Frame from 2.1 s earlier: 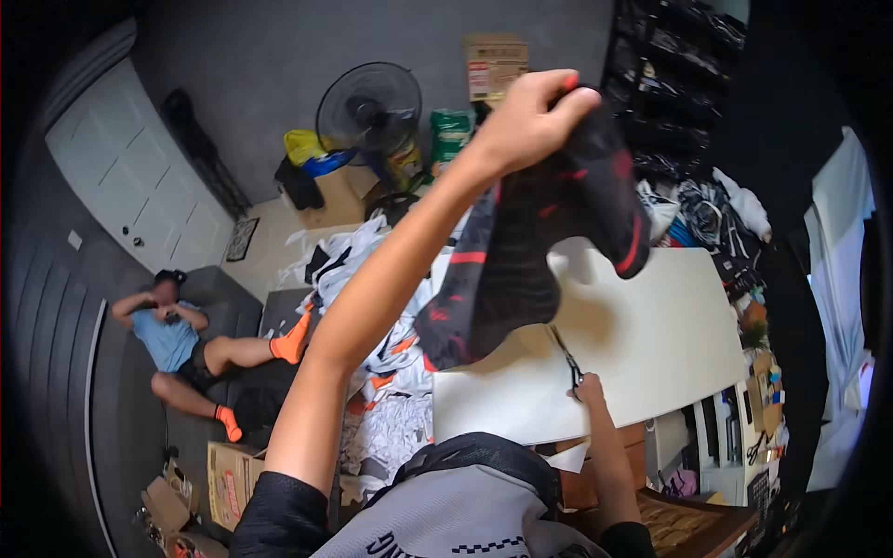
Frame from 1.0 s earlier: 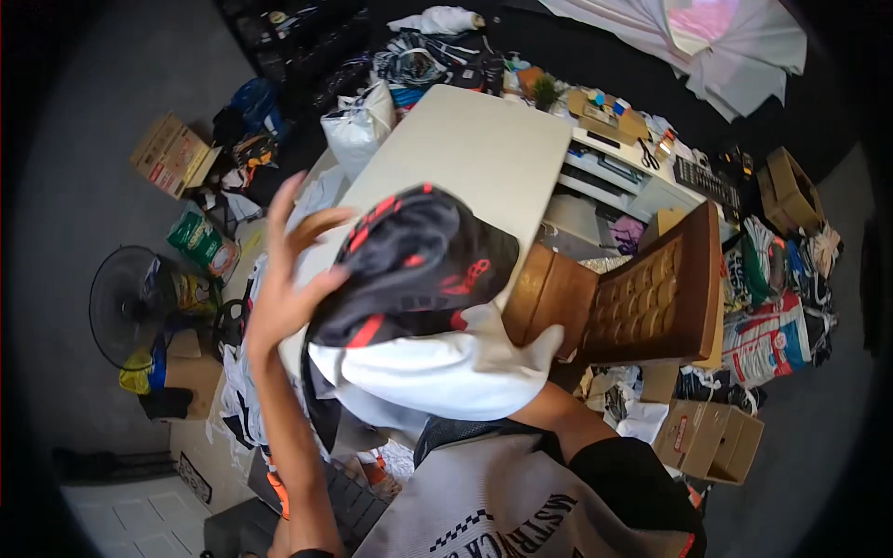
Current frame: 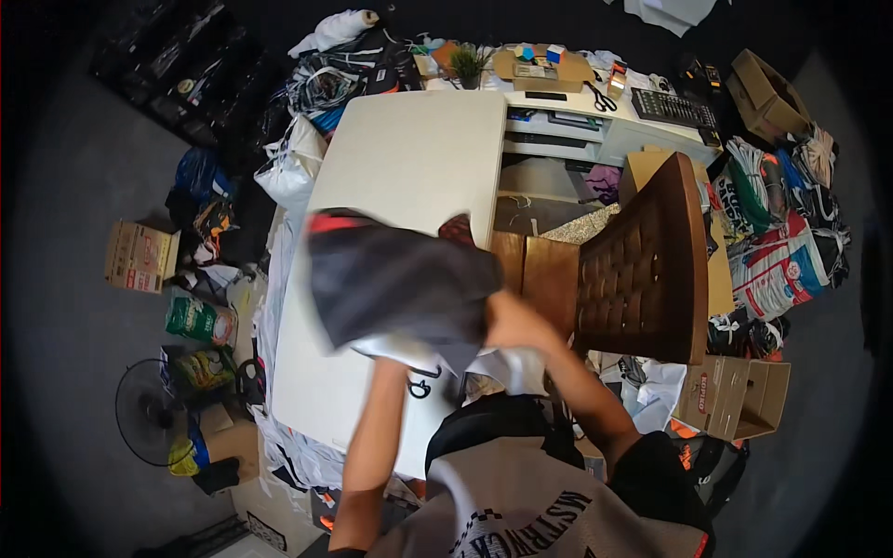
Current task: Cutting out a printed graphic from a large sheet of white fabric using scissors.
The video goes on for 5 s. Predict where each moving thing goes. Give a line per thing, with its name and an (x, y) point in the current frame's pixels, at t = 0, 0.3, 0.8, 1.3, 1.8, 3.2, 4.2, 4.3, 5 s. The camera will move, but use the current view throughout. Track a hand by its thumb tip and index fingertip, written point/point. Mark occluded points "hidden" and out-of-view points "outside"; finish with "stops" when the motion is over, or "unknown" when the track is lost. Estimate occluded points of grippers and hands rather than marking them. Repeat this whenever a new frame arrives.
black and red printed fabric: (405, 286) (479, 228) (608, 63) (408, 53) (414, 143) stops
black-handled tailor scissors: (419, 381) (419, 381) (419, 381) (419, 381) (419, 381) (408, 332) (386, 377) stops
white fabric with dark camouflage print: hidden hidden hidden hidden hidden (314, 463) (311, 430) (319, 427) (276, 506)
left hand: (379, 271)/(342, 237) (379, 298)/(351, 257) (369, 430)/(351, 424) (394, 475)/(381, 476) (490, 511)/(484, 508) (480, 534)/(470, 528) (317, 418)/(313, 420) (327, 411)/(327, 413) (314, 520)/(317, 515)
right hand: (457, 340)/(465, 256) (500, 231)/(505, 204) (589, 62)/(603, 55) (406, 18)/outside (413, 262)/(401, 251) (431, 351)/(418, 329) (307, 416)/(294, 400) (309, 417)/(296, 400) (314, 502)/(305, 493)

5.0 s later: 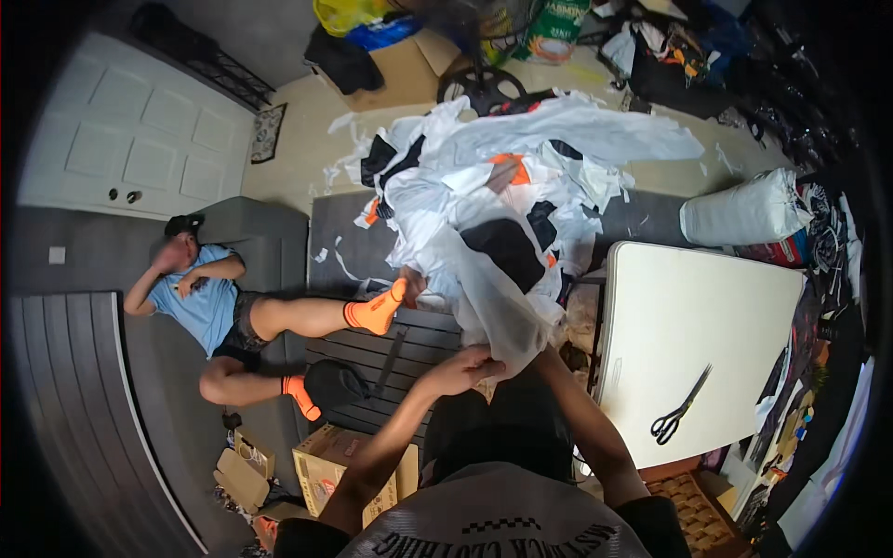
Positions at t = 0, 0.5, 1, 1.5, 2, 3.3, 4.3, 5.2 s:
white fabric with dark camouflage print: (495, 293) (501, 485) outside (664, 553) (806, 501) (716, 362) (751, 450) (742, 450)
left hand: (495, 367)/(501, 364) (471, 480)/(477, 473) (534, 526)/(559, 512) (566, 502)/(574, 483) unknown
right hand: (500, 332)/(499, 304) (566, 483)/(560, 462) outside (727, 553)/(743, 546) unknown

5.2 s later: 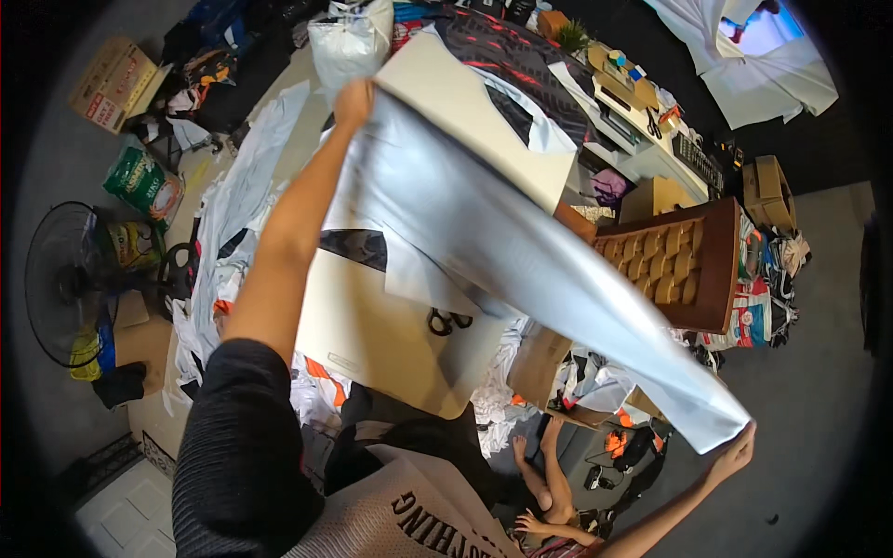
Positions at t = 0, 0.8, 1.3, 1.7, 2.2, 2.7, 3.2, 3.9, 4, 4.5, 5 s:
white fabric with dark camouflage print: (502, 244) (343, 233) (421, 211) (412, 226) (399, 240) (393, 221) (383, 221) (361, 226) (352, 224) (348, 241) (380, 251)
left hand: (367, 90)/(363, 91) (53, 138)/(62, 127) (268, 263)/(263, 254) (438, 390)/(434, 357) (390, 393)/(355, 386) (403, 386)/(387, 383) (328, 435)/(321, 427) (217, 400)/(205, 398) (210, 402)/(199, 399) (258, 429)/(243, 426) (370, 464)/(348, 464)
right hand: (750, 431)/(752, 420) (705, 441)/(702, 443) (465, 374)/(479, 386) (446, 399)/(445, 404) (485, 313)/(476, 315) (490, 301)/(479, 298) (495, 155)/(489, 138) (477, 137)/(473, 125) (473, 142)/(469, 131) (480, 138)/(479, 136) (537, 155)/(533, 152)

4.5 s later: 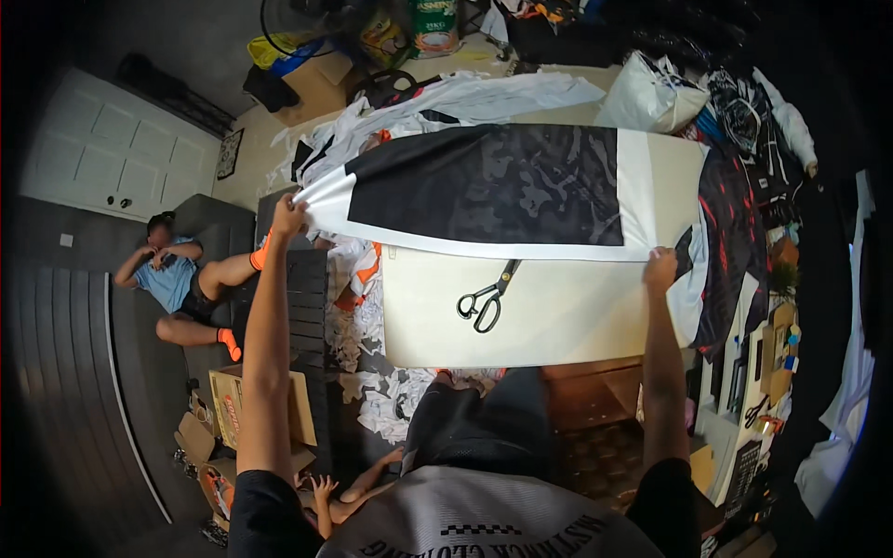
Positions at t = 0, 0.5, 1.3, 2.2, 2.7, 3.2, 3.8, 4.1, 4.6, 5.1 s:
black-handled tailor scissors: (493, 293) (493, 293) (493, 293) (625, 326) (621, 314) (660, 254) (645, 322) (641, 345) (598, 334) (582, 291)
white fabric with dark camouflage print: (495, 191) (505, 225) (511, 198) (511, 198) (505, 204) (510, 203) (501, 228) (497, 237) (500, 228) (503, 216)
left hand: (303, 199)/(299, 188) (319, 313)/(310, 295) (439, 274)/(409, 238) (427, 273)/(381, 249) (416, 278)/(367, 261) (394, 274)/(364, 263) (352, 308)/(349, 312) (368, 306)/(357, 294) (491, 307)/(490, 273) (489, 308)/(483, 273)
right hand: (650, 256)/(651, 254) (667, 315)/(668, 310) (535, 294)/(541, 283) (619, 321)/(630, 322) (612, 315)/(621, 318) (642, 259)/(649, 258) (631, 329)/(632, 335) (625, 348)/(632, 348) (583, 323)/(588, 316) (569, 278)/(574, 269)

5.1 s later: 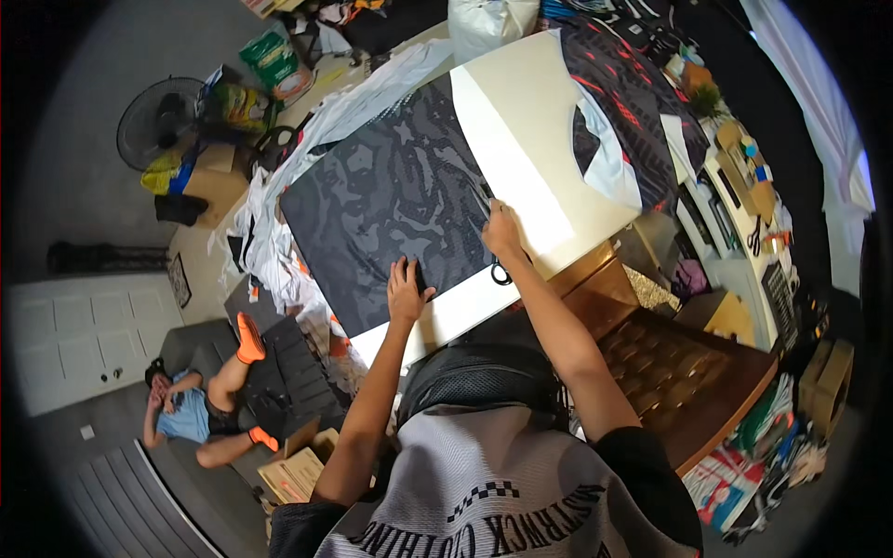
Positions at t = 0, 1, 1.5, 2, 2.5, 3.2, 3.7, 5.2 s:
black-handled tailor scissors: (491, 223) (539, 311) (546, 302) (539, 289) stops
left hand: (435, 285)/(413, 259) (442, 270)/(450, 246) (489, 250)/(524, 224) unknown
right hand: (488, 218)/(488, 208) (542, 347)/(547, 350) (546, 337)/(557, 348) (539, 325)/(555, 334) (542, 324)/(558, 334) (543, 325)/(558, 335) (542, 324)/(557, 336) (537, 316)/(553, 330)

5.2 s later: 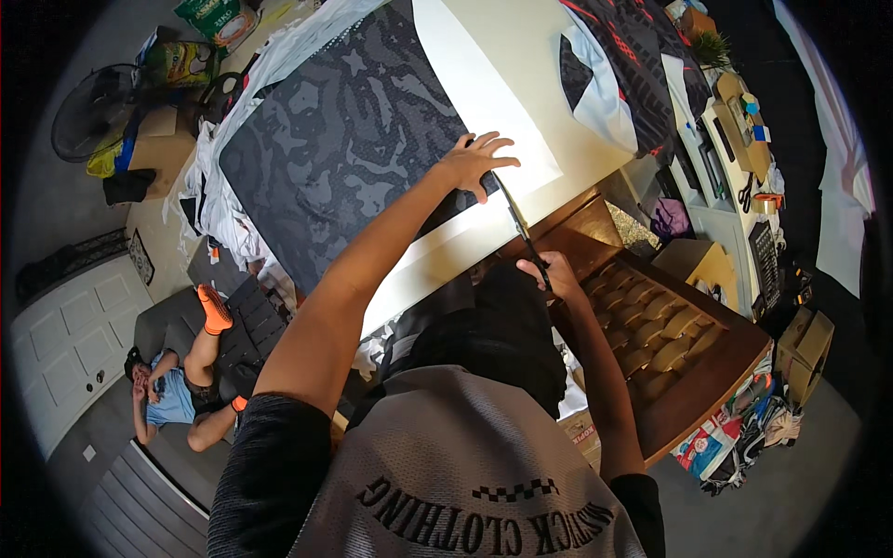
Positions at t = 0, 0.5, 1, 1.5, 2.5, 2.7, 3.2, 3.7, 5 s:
black-handled tailor scissors: (522, 229) (519, 223) (516, 216) (517, 215) (513, 212) (511, 206) (512, 206) (512, 207) (512, 197)
left hand: (476, 202)/(516, 165) (481, 204)/(516, 150) (482, 205)/(498, 143) unknown
right hand: (521, 264)/(538, 280) (521, 263)/(538, 278) (514, 250)/(531, 267) (515, 250)/(531, 267) (510, 243)/(526, 259) (507, 238)/(525, 256) (508, 237)/(529, 256) (508, 238)/(528, 257) (513, 222)/(531, 245)

